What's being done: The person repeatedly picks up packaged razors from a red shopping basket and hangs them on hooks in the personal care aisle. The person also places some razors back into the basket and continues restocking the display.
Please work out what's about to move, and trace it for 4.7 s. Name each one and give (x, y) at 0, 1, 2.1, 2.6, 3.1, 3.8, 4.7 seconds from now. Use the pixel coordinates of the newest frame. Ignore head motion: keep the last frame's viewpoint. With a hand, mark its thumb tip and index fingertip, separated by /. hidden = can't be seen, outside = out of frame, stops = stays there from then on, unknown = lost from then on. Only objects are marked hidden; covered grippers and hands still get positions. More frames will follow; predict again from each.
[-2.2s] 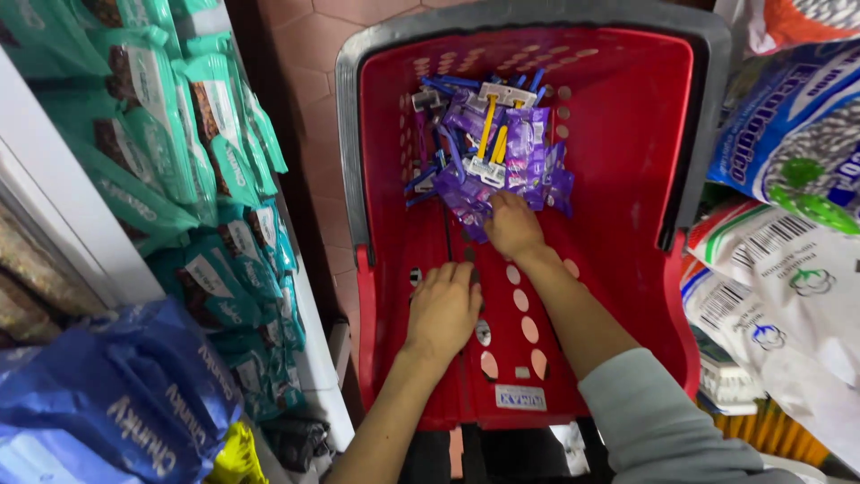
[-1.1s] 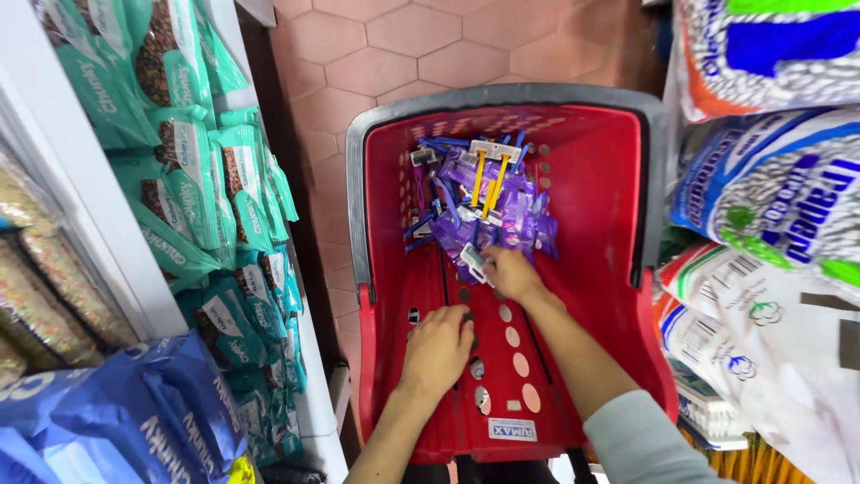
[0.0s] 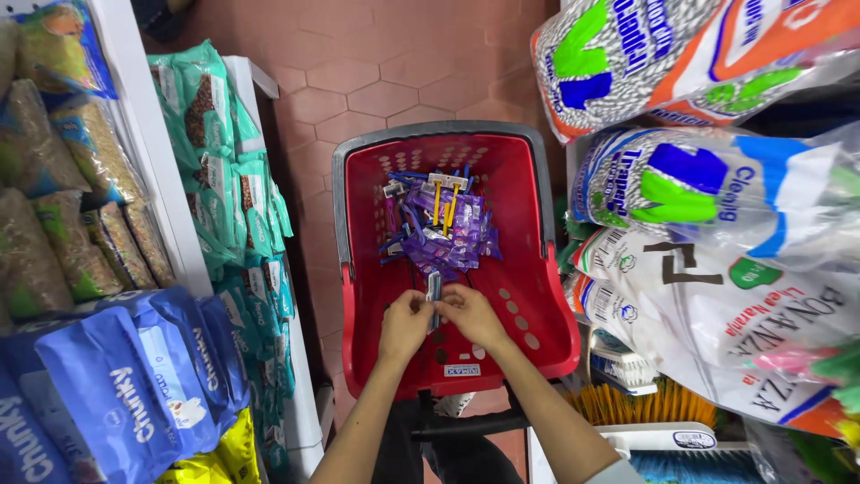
twin pack of blue razors with white hang tab: (434, 294) (455, 332) (547, 412) outside outside hidden hidden
left hand: (432, 305)/(432, 303) (445, 341)/(450, 331) (492, 419)/(498, 367) outside/(595, 483) outside unknown
right hand: (433, 306)/(434, 294) (499, 368)/(498, 341) (597, 452)/(598, 405) outside unknown

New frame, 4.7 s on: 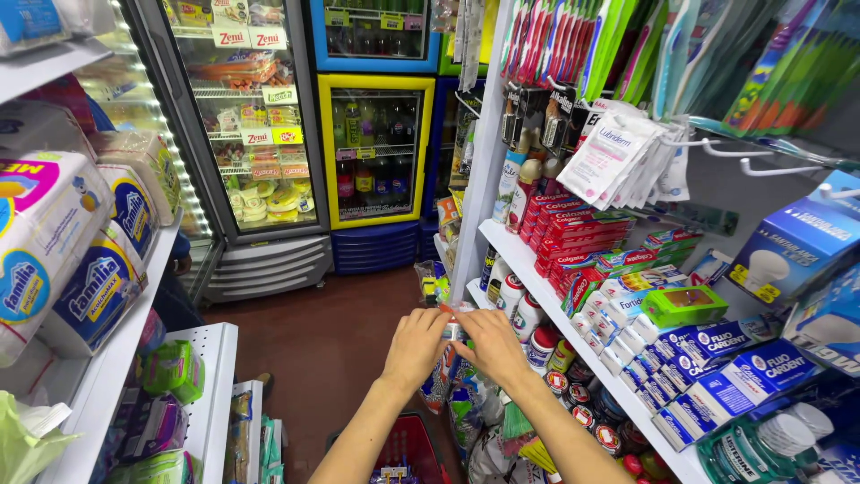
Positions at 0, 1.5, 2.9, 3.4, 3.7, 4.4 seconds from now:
twin pack of blue razors with white hang tab: (453, 333) (548, 205) (717, 138) (836, 102) outside outside
left hand: (445, 344)/(450, 316) (532, 205)/(547, 166) (691, 126)/(706, 111) (799, 93)/(817, 75) outside outside
right hand: (452, 341)/(453, 316) (565, 216)/(571, 183) (756, 159)/(754, 135) outside outside outside

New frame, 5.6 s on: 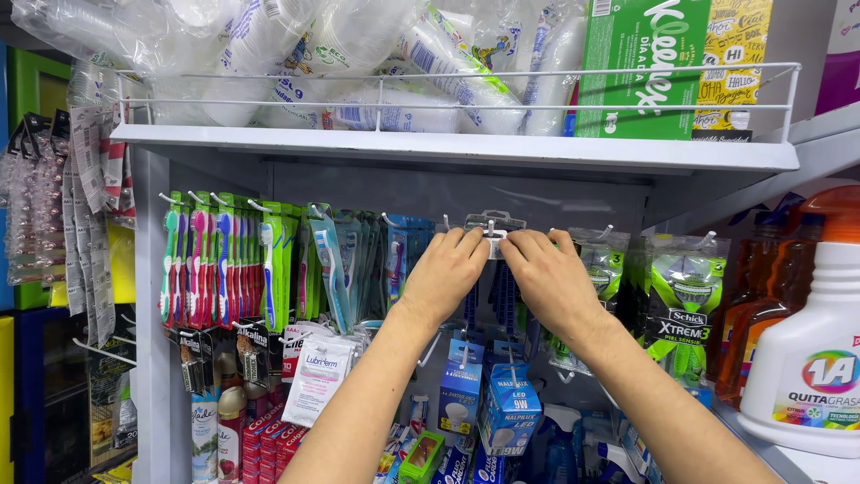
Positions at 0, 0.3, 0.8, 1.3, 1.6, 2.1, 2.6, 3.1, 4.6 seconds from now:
left hand: (467, 258)/(485, 244) (473, 263)/(491, 246) (472, 282)/(486, 258) (476, 288)/(488, 267) (476, 289)/(479, 274) (472, 283)/(471, 271) (464, 284)/(465, 269) (440, 282)/(446, 265) (430, 310)/(432, 299)
right hand: (532, 269)/(506, 248) (527, 271)/(504, 251) (518, 289)/(496, 264) (518, 296)/(507, 275) (517, 305)/(510, 283) (509, 308)/(499, 283) (508, 309)/(501, 286) (487, 296)/(476, 277) (464, 326)/(444, 300)

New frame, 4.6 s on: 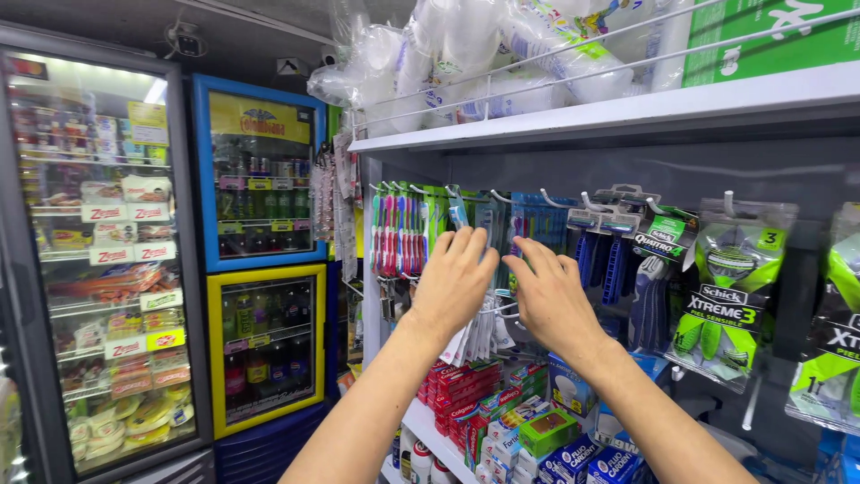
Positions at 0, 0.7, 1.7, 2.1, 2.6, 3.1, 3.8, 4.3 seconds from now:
left hand: (486, 265)/(489, 256) (453, 285)/(455, 275) (378, 376)/(383, 361) (342, 441)/(349, 419) outside/(370, 452) outside/(376, 480) outside outside
right hand: (526, 286)/(507, 261) (504, 298)/(500, 271) (450, 355)/(444, 336) (437, 410)/(429, 392) (432, 441)/(422, 419) (453, 476)/(440, 450) outside outside

